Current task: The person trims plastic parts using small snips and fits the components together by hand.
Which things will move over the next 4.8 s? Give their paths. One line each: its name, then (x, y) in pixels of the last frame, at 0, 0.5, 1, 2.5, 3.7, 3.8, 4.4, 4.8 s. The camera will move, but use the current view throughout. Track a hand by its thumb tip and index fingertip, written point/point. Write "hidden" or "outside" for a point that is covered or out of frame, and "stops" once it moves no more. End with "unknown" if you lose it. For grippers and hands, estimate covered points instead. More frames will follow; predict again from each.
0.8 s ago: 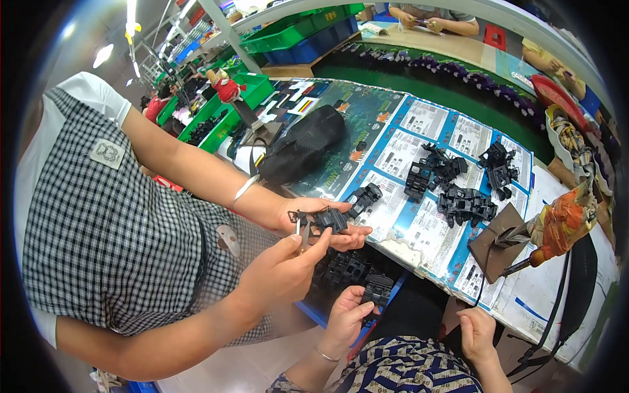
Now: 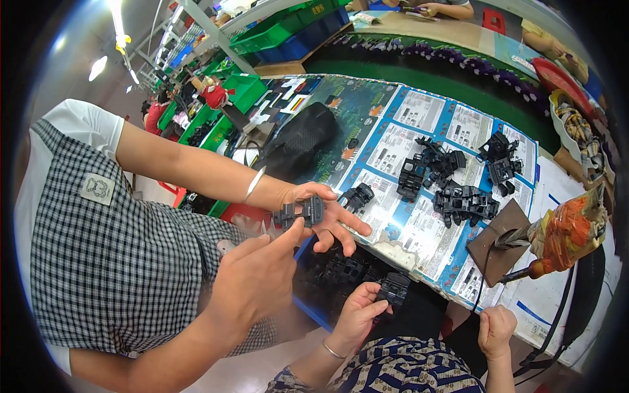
black plastic toy car body: (394, 290) (402, 292) (401, 293) (449, 325) (456, 331) stops
left hand: (385, 303)/(383, 290) (394, 304)/(392, 292) (394, 305)/(393, 294) (437, 334)/(441, 325) (446, 333)/(447, 328) (448, 333)/(448, 329) (452, 333)/(450, 331) (450, 337)/(454, 315)
right hand: (484, 313)/(486, 317) (483, 315)/(486, 318) (485, 313)/(487, 316) (467, 332)/(462, 324) (460, 340)/(456, 338) stops

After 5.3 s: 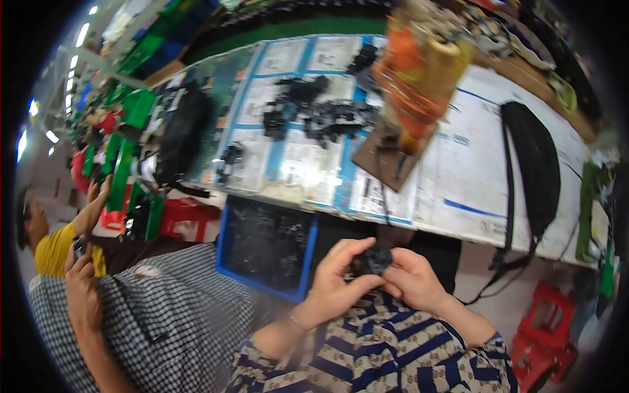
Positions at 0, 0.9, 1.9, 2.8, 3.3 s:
black plastic toy car body: (372, 260) (378, 264) (368, 279) (375, 309) (384, 312)
left hand: (378, 277)/(375, 241) (382, 281)/(383, 250) (378, 300)/(370, 264) (377, 319)/(381, 288) (380, 328)/(385, 297)
right hand: (385, 269)/(382, 271) (387, 274)/(385, 276) (381, 294)/(383, 275) (391, 296)/(386, 293) (393, 297)/(389, 297)

